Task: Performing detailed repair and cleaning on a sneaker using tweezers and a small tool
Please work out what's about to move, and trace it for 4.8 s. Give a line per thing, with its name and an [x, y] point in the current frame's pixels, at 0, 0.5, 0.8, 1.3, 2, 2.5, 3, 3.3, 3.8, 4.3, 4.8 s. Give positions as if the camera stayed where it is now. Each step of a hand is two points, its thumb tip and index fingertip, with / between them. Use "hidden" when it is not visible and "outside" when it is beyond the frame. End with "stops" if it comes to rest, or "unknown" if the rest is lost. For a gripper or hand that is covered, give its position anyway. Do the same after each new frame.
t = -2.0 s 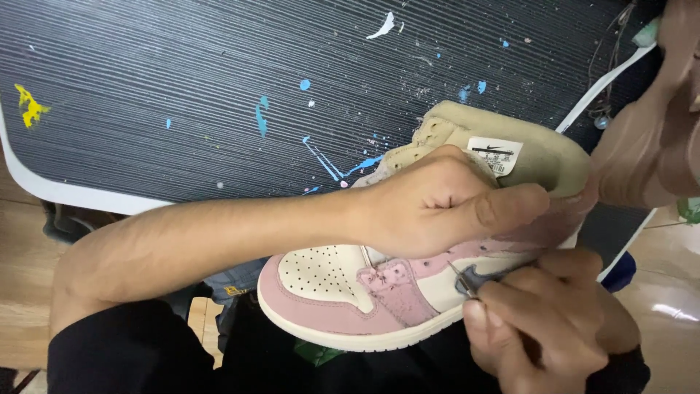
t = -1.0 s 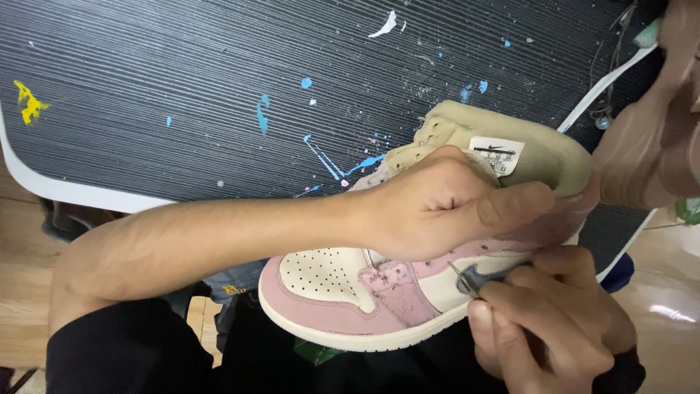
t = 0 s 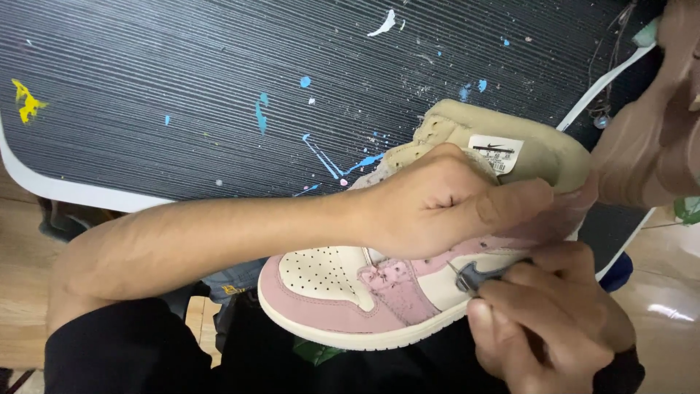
small metal-tipped tool: [467, 283] [464, 284] [456, 290] [459, 292] [458, 290] [462, 288] [466, 287] [456, 294] [459, 293] [466, 287] [469, 285]
left hand: [528, 197]/[456, 237] [525, 195]/[443, 226] [527, 197]/[448, 234] [529, 198]/[450, 234] [531, 196]/[449, 234] [530, 194]/[448, 233] [530, 198]/[448, 237] [533, 202]/[446, 236] [528, 208]/[452, 242] [532, 205]/[451, 237] [530, 204]/[444, 239]
right hand: [483, 301]/[486, 304] [482, 290]/[479, 296] [482, 290]/[480, 303] [485, 292]/[482, 304] [485, 292]/[478, 304] [484, 288]/[479, 299] [486, 291]/[482, 298] [490, 289]/[481, 311] [497, 294]/[481, 300] [490, 302]/[484, 298] [483, 292]/[484, 300]

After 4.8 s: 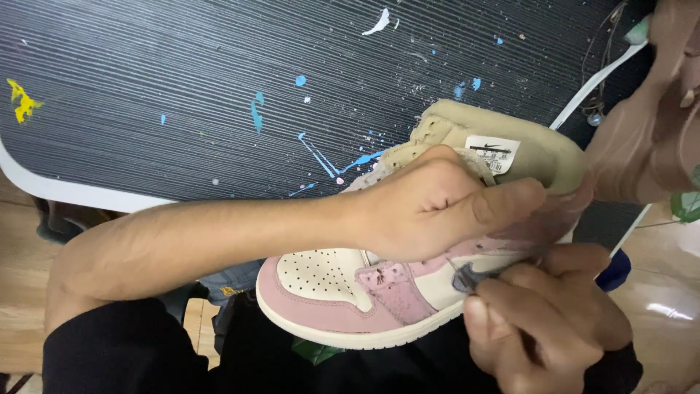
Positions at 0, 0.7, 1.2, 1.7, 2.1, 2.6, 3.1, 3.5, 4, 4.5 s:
small metal-tipped tool: [466, 282] [473, 283] [482, 283] [484, 283] [461, 289] [462, 289] [468, 285] [478, 281] stops
left hand: [524, 199]/[440, 236] [523, 181]/[434, 216] [524, 181]/[438, 228] [528, 186]/[443, 235] [525, 183]/[436, 229] [523, 184]/[438, 231] [521, 181]/[434, 222] [526, 181]/[438, 224] [521, 175]/[439, 221] [523, 182]/[461, 239]
right hand: [480, 289]/[481, 297] [489, 296]/[491, 305] [486, 297]/[484, 298] [490, 300]/[488, 299] [499, 286]/[484, 312] [493, 290]/[492, 321] [487, 292]/[485, 291] [493, 297]/[487, 300] [489, 293]/[483, 290] [486, 294]/[484, 294]

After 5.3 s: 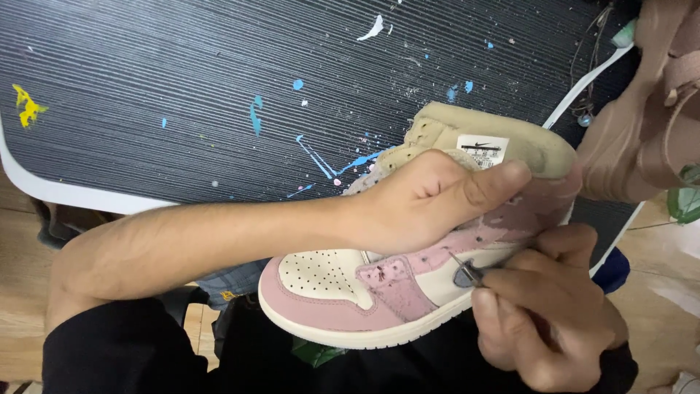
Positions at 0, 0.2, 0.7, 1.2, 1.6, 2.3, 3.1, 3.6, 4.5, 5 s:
small metal-tipped tool: [470, 273] [462, 284] [464, 284] [467, 284] [463, 277] [463, 275] [459, 286] [447, 291] [456, 290] [470, 283]
left hand: [512, 176]/[458, 239] [513, 177]/[434, 221] [512, 178]/[430, 221] [514, 180]/[435, 224] [514, 176]/[438, 217] [513, 178]/[435, 219] [518, 175]/[466, 224] [517, 178]/[435, 222] [514, 171]/[449, 227] [511, 175]/[436, 221]
right hand: [491, 297]/[479, 283] [480, 297]/[514, 334] [485, 293]/[481, 294] [491, 291]/[482, 292] [489, 295]/[480, 292] [479, 286]/[504, 313] [474, 290]/[479, 296] [478, 303]/[471, 298] [490, 301]/[480, 301] [497, 296]/[479, 294]

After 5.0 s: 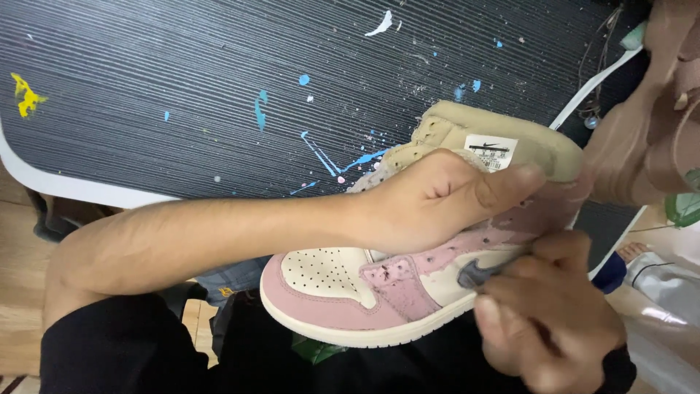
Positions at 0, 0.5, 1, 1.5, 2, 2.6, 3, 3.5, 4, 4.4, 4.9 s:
small metal-tipped tool: [474, 283] [471, 279] [467, 286] [465, 285] [453, 292] [457, 291] [475, 278] [473, 282] [471, 284] [473, 282] [468, 288]
right hand: [501, 297]/[482, 295] [488, 298]/[491, 301] [493, 298]/[492, 308] [483, 300]/[483, 296] [487, 295]/[475, 296] [504, 303]/[475, 293] [493, 300]/[491, 298] stops

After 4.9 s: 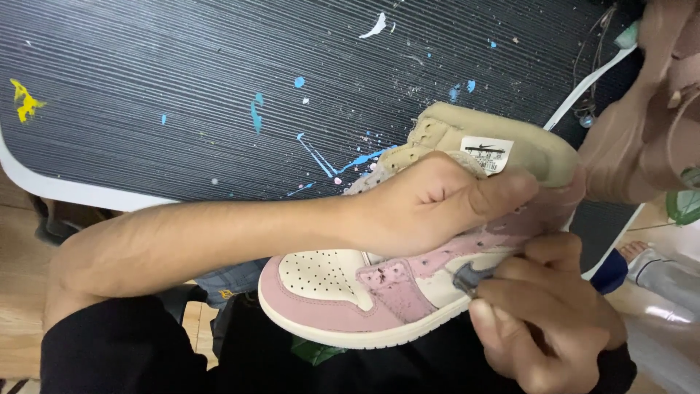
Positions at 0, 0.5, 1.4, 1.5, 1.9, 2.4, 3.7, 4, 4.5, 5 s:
right hand: [488, 294]/[485, 293] [488, 294]/[481, 290] [500, 296]/[483, 292] [507, 303]/[483, 292] [489, 289]/[481, 291] [492, 294]/[481, 293] [487, 293]/[486, 292] [486, 301]/[504, 322] [497, 298]/[482, 300] [481, 293]/[475, 292]

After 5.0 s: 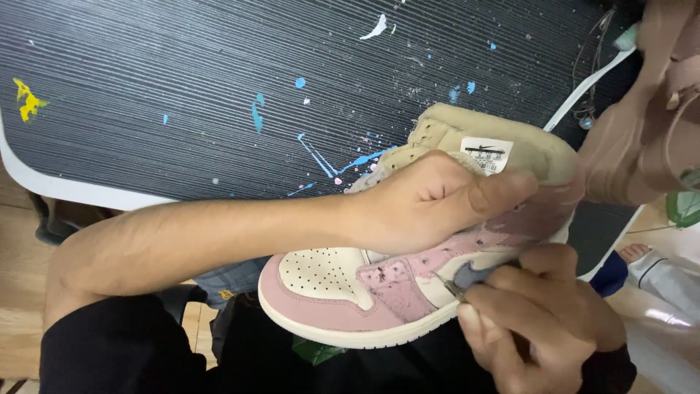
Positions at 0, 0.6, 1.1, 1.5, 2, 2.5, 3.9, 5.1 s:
small metal-tipped tool: [454, 290] [449, 291] [441, 293] [440, 291] [444, 289] [439, 280] [442, 287] [442, 288]
left hand: [515, 183]/[434, 220] [518, 181]/[436, 218] [512, 184]/[435, 220] [515, 184]/[434, 218] [503, 184]/[446, 250] [506, 183]/[439, 239] [513, 180]/[433, 225] [510, 183]/[433, 226]
right hand: [482, 294]/[476, 293] [492, 297]/[470, 298] [459, 297]/[458, 302] [464, 297]/[458, 300] [467, 282]/[463, 297] [452, 274]/[464, 301] [452, 284]/[498, 331] [458, 283]/[467, 302]

